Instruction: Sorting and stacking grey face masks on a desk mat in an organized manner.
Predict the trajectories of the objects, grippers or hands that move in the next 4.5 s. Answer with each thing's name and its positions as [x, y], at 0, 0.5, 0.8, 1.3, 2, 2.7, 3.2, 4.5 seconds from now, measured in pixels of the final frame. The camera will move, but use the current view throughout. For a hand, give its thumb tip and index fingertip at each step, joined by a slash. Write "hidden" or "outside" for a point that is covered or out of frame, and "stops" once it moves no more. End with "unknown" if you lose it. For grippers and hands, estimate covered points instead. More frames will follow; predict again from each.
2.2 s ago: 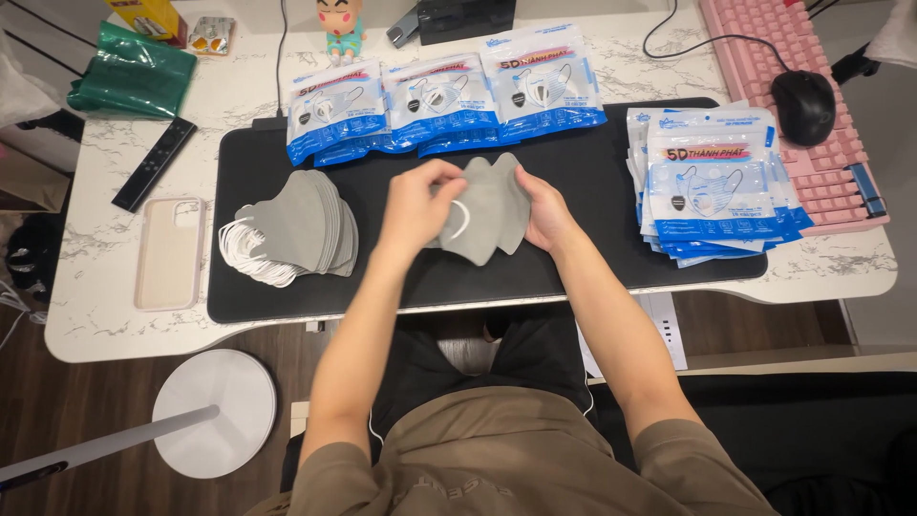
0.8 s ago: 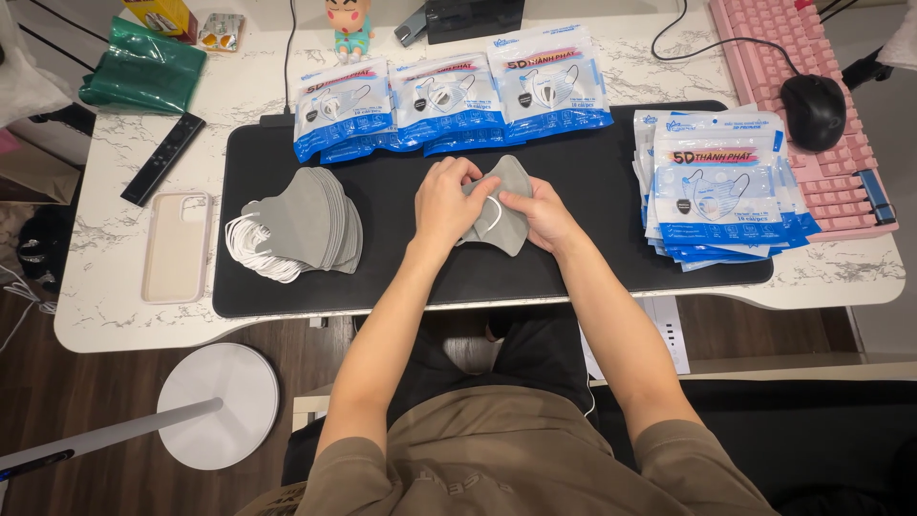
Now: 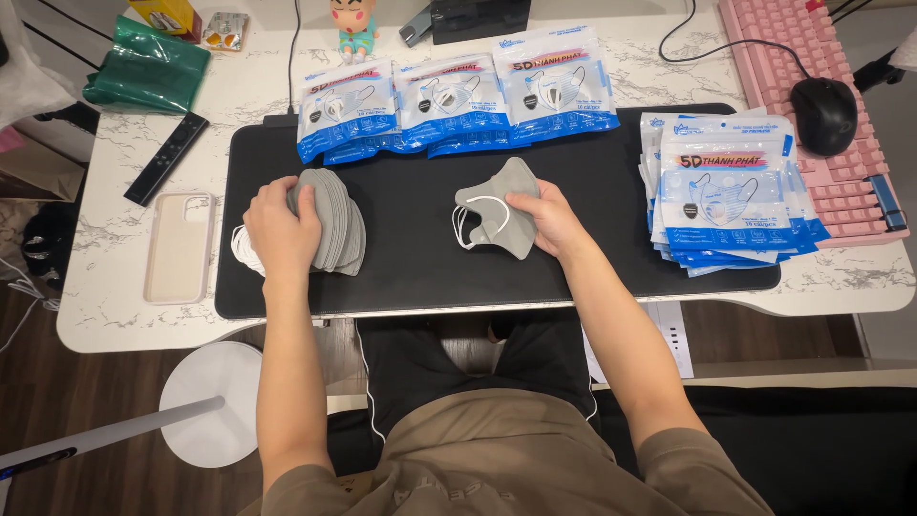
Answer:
grey face mask: [305, 216] [305, 216] [305, 216] [307, 218] [387, 194] [506, 205] [513, 206] hidden
left hand: [304, 185]/[296, 183] [306, 186]/[290, 184] [305, 188]/[287, 186] [293, 194]/[292, 195] [366, 157]/[367, 155] [502, 183]/[503, 162] [522, 194]/[518, 171] [508, 459]/[505, 455]
right hand: [500, 192]/[500, 187] [500, 191]/[500, 188] [500, 191]/[499, 187] [502, 190]/[501, 186] [510, 182]/[501, 180] [523, 166]/[508, 176] [508, 188]/[505, 190] [510, 186]/[505, 183]

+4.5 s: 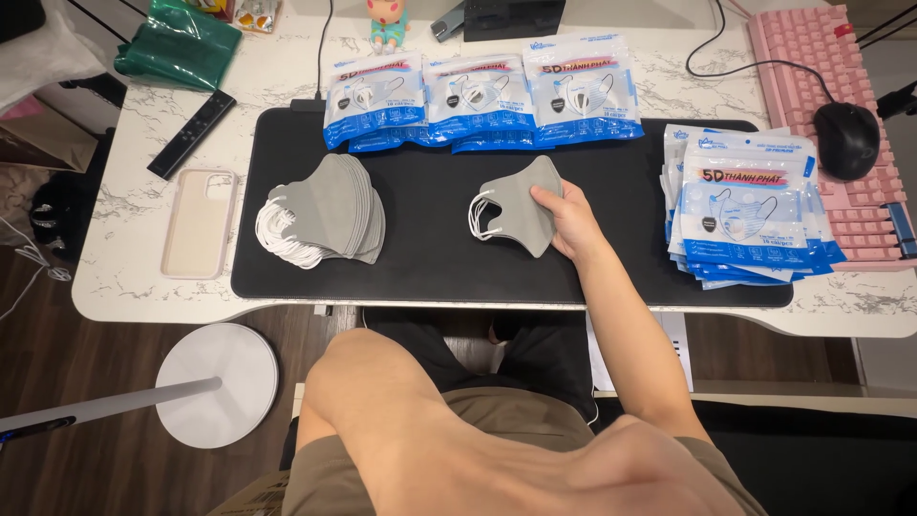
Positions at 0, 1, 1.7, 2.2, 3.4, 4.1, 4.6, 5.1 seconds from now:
grey face mask: [321, 205] [321, 205] [321, 205] [328, 199] [531, 203] [532, 207] [530, 207] hidden
left hand: [547, 444]/[543, 440] [384, 318]/[386, 344] [330, 180]/[311, 173] [332, 181]/[311, 172] [515, 178]/[514, 169] [524, 183]/[519, 176] [513, 184]/[513, 177] [343, 161]/[341, 152]
right hand: [531, 186]/[526, 184] [533, 187]/[526, 180] [530, 189]/[524, 184] [529, 188]/[524, 184] [559, 159]/[533, 173] [527, 187]/[525, 187] [531, 182]/[526, 186] [527, 179]/[523, 184]

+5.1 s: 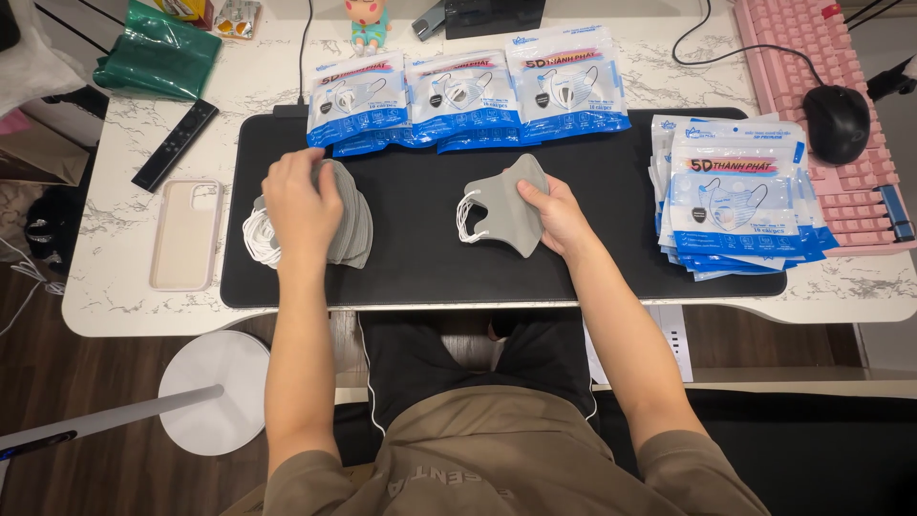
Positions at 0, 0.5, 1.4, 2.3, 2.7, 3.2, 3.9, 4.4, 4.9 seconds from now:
grey face mask: [312, 210] [312, 210] [315, 206] [345, 200] [509, 202] [523, 206] [517, 204] hidden hidden
left hand: [327, 166]/[325, 157] [324, 176]/[303, 172] [303, 184]/[297, 173] [321, 169]/[324, 168] [511, 168]/[509, 158] [518, 170]/[515, 164] [503, 172]/[504, 162] [311, 169]/[316, 160] [312, 174]/[307, 168]

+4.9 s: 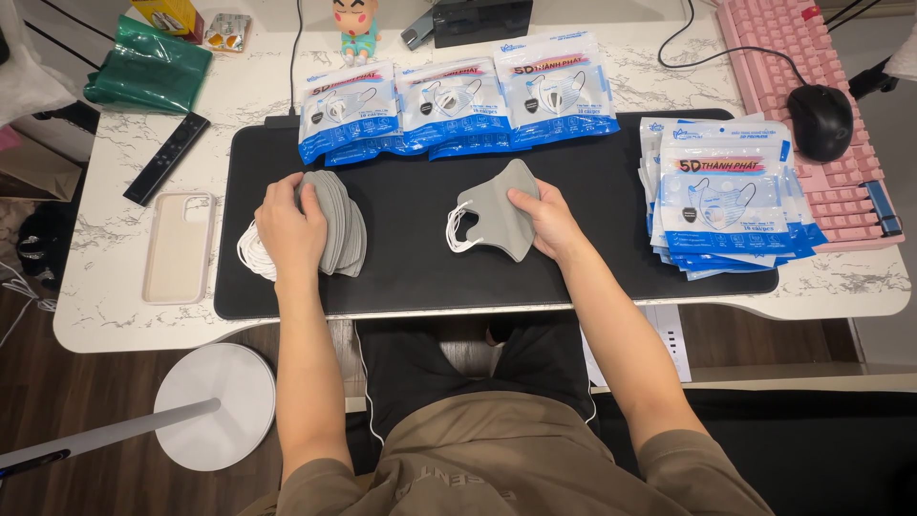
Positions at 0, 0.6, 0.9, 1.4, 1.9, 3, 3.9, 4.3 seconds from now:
grey face mask: [312, 219] [312, 219] [312, 219] [313, 217] [316, 213] [511, 210] hidden hidden
left hand: [304, 184]/[299, 178] [305, 186]/[297, 182] [304, 185]/[297, 185] [301, 186]/[296, 186] [298, 182]/[296, 184] [509, 171]/[505, 175] [476, 171]/[474, 160] [310, 172]/[305, 167]

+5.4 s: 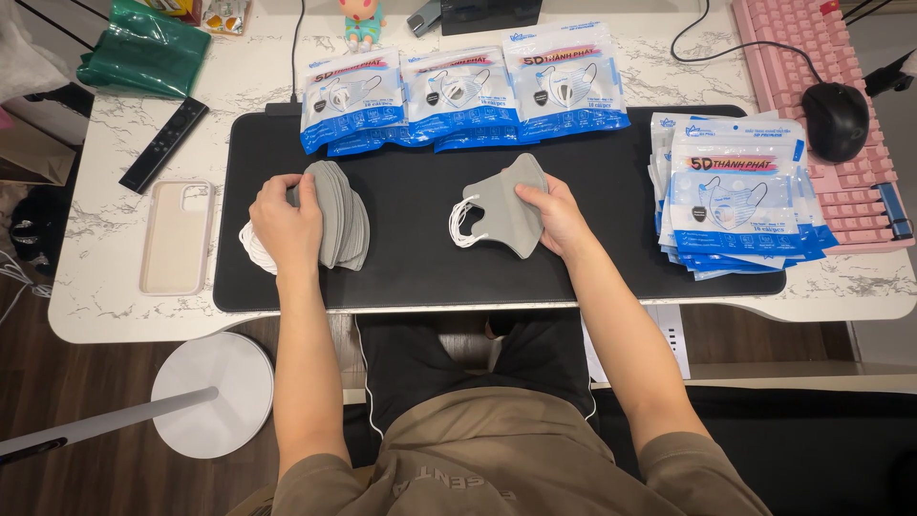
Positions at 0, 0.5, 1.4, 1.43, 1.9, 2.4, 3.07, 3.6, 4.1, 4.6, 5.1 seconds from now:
grey face mask: [312, 211] [317, 210] [469, 209] [481, 209] [522, 209] [522, 208] hidden hidden hidden hidden hidden
left hand: [304, 174]/[301, 180] [299, 179]/[297, 184] [458, 167]/[454, 171] [470, 167]/[465, 171] [513, 166]/[503, 177] [514, 168]/[500, 173] [350, 158]/[347, 163] [317, 175]/[309, 175] [318, 175]/[307, 174] [315, 175]/[305, 176] [307, 179]/[302, 181]
right hand: [512, 184]/[509, 178] [512, 183]/[508, 178] [524, 166]/[512, 175] [526, 165]/[514, 176] [515, 185]/[515, 184] stops

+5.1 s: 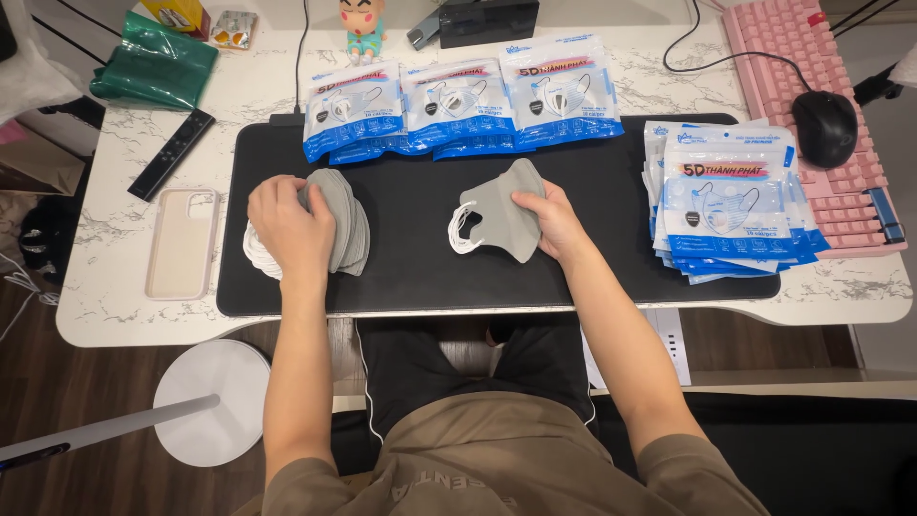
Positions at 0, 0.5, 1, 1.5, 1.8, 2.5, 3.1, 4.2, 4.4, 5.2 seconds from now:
grey face mask: [318, 216] [403, 210] [509, 211] [518, 212] [518, 212] hidden hidden hidden hidden hidden
left hand: [310, 187]/[305, 189] [393, 176]/[390, 175] [504, 178]/[501, 179] [515, 176]/[505, 182] [518, 178]/[503, 176] [332, 166]/[329, 166] [322, 181]/[316, 179] [324, 179]/[312, 180] [320, 181]/[311, 181] [307, 180]/[303, 181]
right hand: [510, 192]/[509, 185] [510, 192]/[509, 184] [525, 179]/[516, 182] [515, 197]/[514, 191] [510, 196]/[511, 189] stops

